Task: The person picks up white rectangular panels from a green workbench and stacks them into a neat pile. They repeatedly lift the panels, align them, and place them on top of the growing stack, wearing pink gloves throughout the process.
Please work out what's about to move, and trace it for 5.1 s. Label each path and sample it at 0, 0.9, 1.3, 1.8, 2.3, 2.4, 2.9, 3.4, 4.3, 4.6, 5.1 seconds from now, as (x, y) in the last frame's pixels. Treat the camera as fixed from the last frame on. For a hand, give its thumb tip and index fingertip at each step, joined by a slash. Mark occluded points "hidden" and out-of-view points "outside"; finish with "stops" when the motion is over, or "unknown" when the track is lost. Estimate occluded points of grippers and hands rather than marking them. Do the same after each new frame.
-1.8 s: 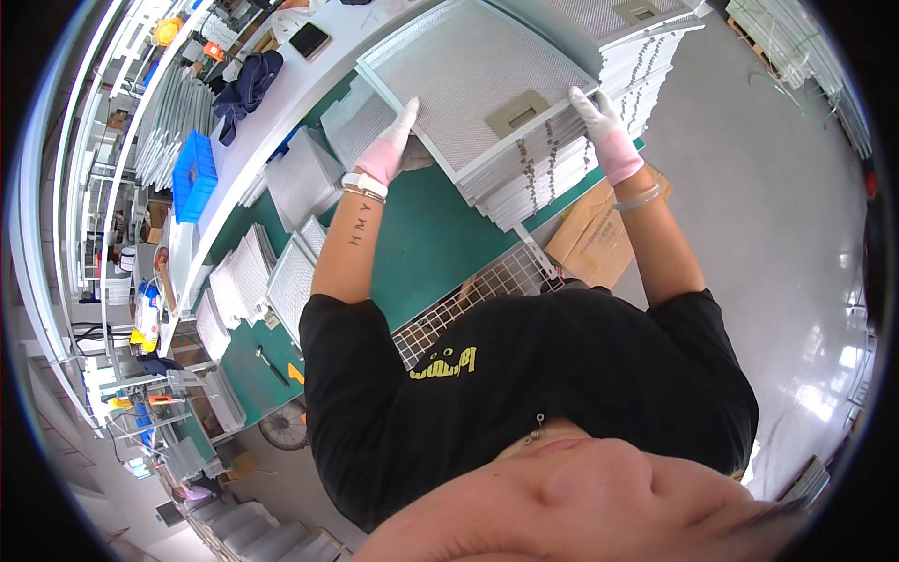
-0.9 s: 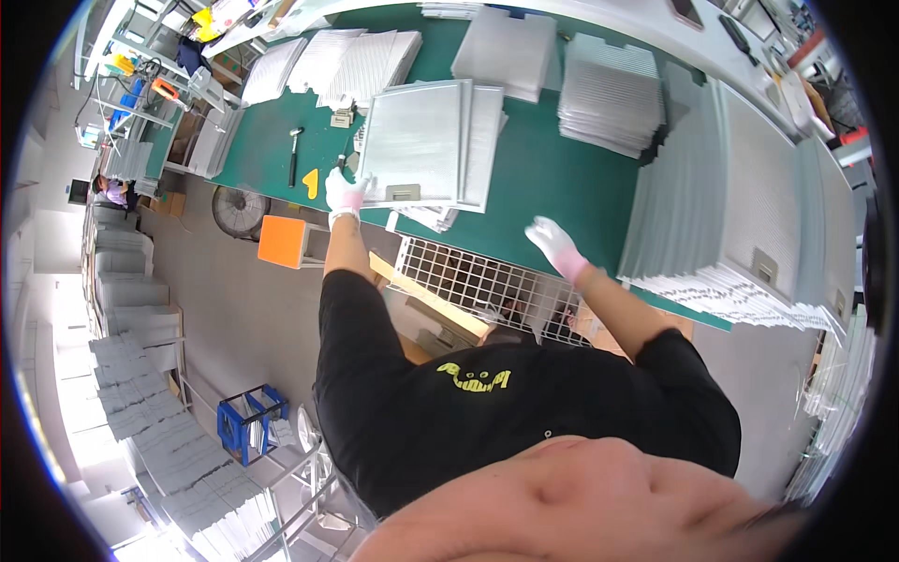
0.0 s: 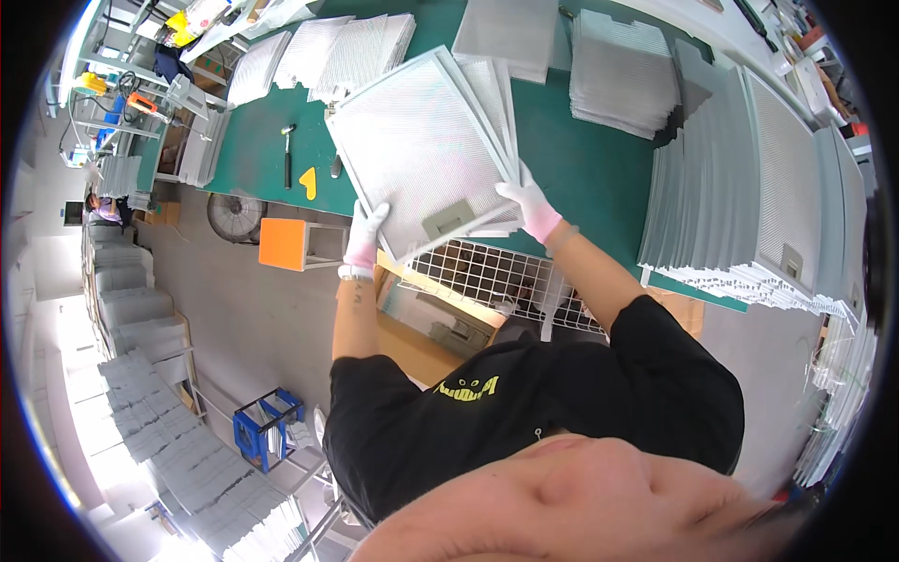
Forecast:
bunch of white-framed mesh panels: (419, 155) (617, 249) (659, 235) (683, 255) (684, 265) (658, 251) (692, 284) (681, 283) (661, 212) (647, 198) (671, 199)
left hand: (386, 205)/(377, 189) (509, 201)/(510, 181) (516, 227)/(493, 157) (529, 225)/(536, 192) (537, 215)/(540, 185) (539, 216)/(543, 184) (542, 227)/(556, 197) (532, 206)/(524, 152) (531, 216)/(510, 144) (534, 218)/(530, 156) (529, 256)/(500, 154)
right hand: (499, 187)/(510, 154) (624, 247)/(642, 213) (618, 244)/(667, 204) (629, 254)/(680, 208) (622, 267)/(676, 234) (621, 270)/(652, 245) (623, 270)/(671, 248) (633, 264)/(689, 243) (633, 269)/(680, 211) (616, 242)/(662, 201) (621, 266)/(665, 201)

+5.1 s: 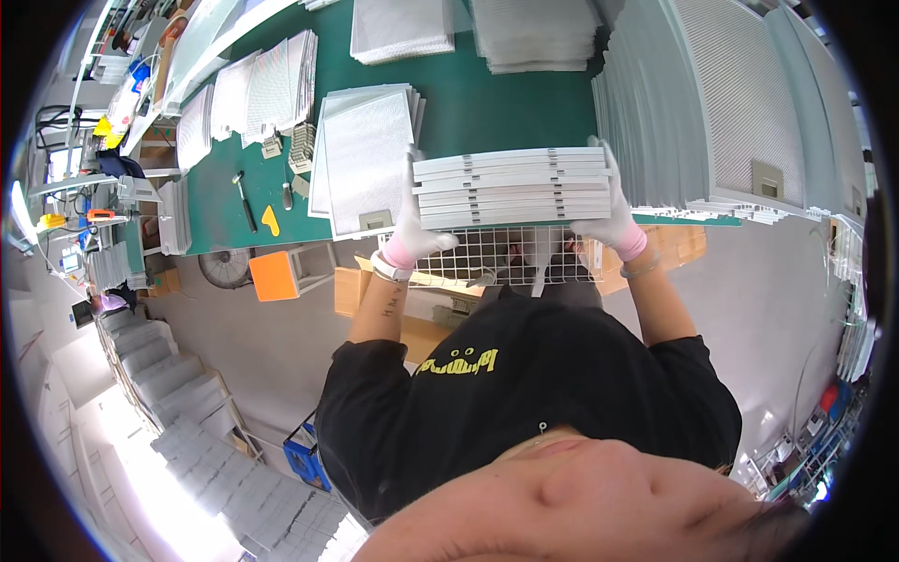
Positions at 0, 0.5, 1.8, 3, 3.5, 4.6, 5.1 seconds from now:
bunch of white-framed mesh panels: (511, 188) (511, 204) (509, 226) (515, 233) (511, 194) (509, 182) (526, 143)
left hand: (459, 244)/(405, 151) (447, 220)/(457, 194) (469, 256)/(467, 222) (450, 247)/(455, 203) (452, 222)/(408, 152) (463, 217)/(461, 193) (479, 171)/(480, 165)
right hand: (571, 223)/(604, 139) (576, 229)/(597, 153) (576, 237)/(599, 164) (593, 210)/(599, 163) (598, 188)/(603, 140) (556, 208)/(550, 190) (580, 180)/(583, 169)

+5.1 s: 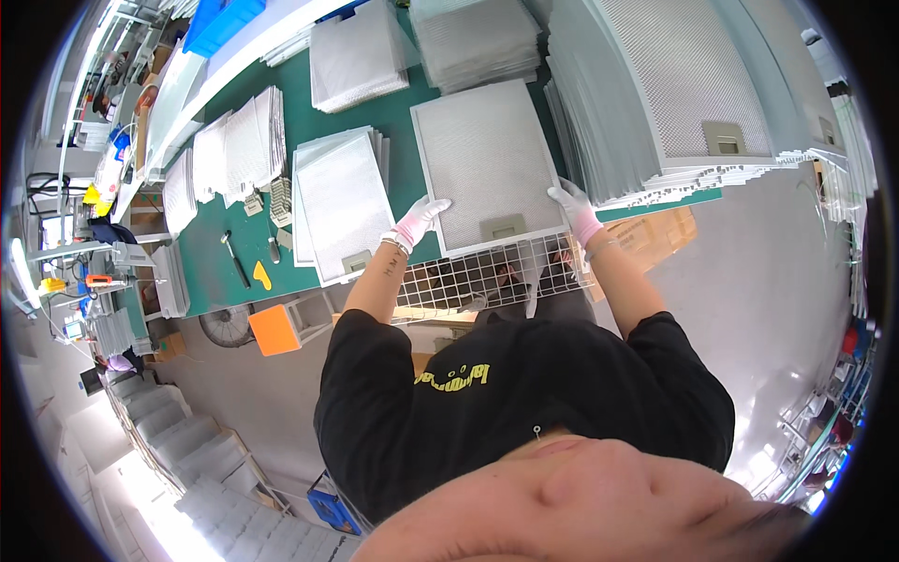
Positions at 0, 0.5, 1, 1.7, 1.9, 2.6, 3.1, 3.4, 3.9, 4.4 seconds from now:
bunch of white-framed mesh panels: (486, 163) (490, 155) (501, 150) (490, 147) stops
bunch of white-framed mesh panels: (343, 202) (343, 202) (343, 202) (352, 207) (353, 209) (359, 202) (348, 194) (368, 225) (353, 239) (351, 248)
left hand: (449, 199)/(451, 193) (459, 186)/(456, 183) (472, 180)/(468, 182) (321, 231)/(304, 234) (320, 230)/(311, 234) (323, 223)/(331, 228) (344, 251)/(337, 234) (374, 260)/(365, 250) (307, 299)/(287, 268) (339, 291)/(309, 274)
right hand: (549, 189)/(552, 178) (556, 205)/(565, 201) (563, 200)/(570, 200) (382, 206)/(404, 200) (376, 201)/(388, 201) (390, 191)/(396, 196) (408, 201)/(404, 161) (443, 213)/(423, 199) (422, 234)/(406, 141) (415, 223)/(411, 152)

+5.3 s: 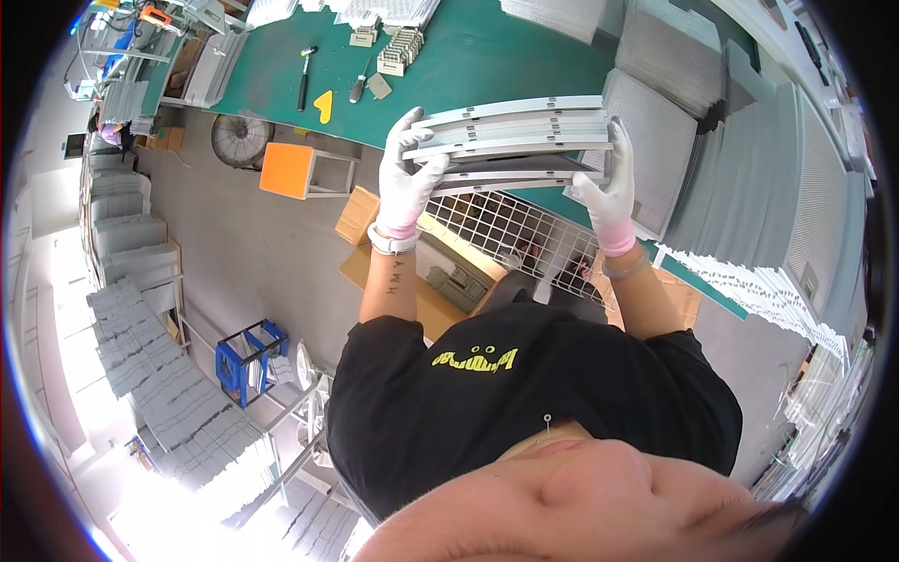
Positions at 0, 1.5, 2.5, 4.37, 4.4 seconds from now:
bunch of white-framed mesh panels: (508, 143) (513, 140) (510, 149) (505, 204) (507, 214)
left hand: (447, 159)/(430, 136) (431, 172)/(408, 120) (425, 173)/(453, 144) (439, 170)/(450, 166) (443, 180)/(453, 176)
right hand: (578, 174)/(612, 126) (568, 176)/(621, 107) (555, 177)/(584, 106) (567, 181)/(556, 158) (568, 193)/(557, 169)

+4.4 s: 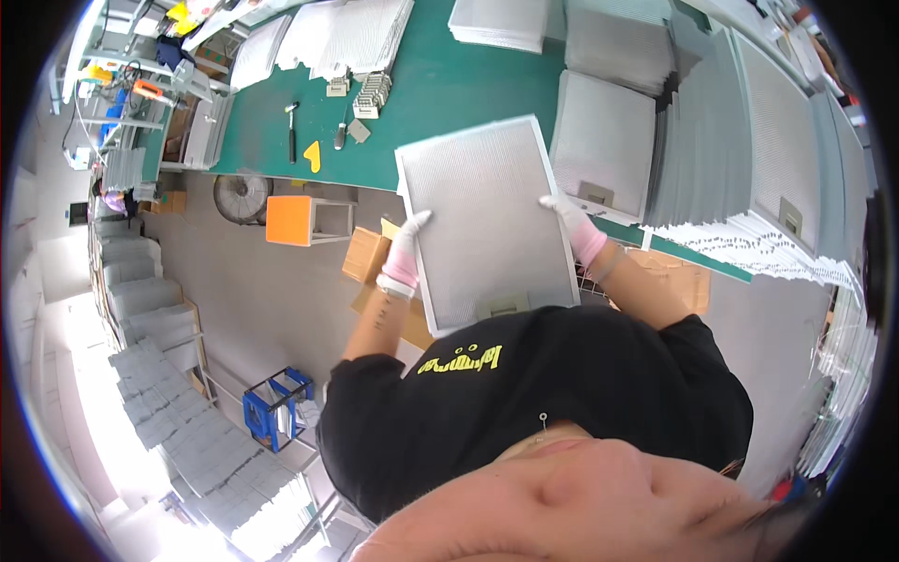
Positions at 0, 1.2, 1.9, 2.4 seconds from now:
bunch of white-framed mesh panels: (486, 226) (575, 141) (604, 129) (604, 131)
left hand: (422, 205)/(433, 200) (518, 174)/(527, 171) (558, 142)/(562, 143) (556, 144)/(561, 145)
right hand: (537, 195)/(526, 176) (627, 219)/(625, 208) (640, 193)/(629, 198) (642, 199)/(638, 199)

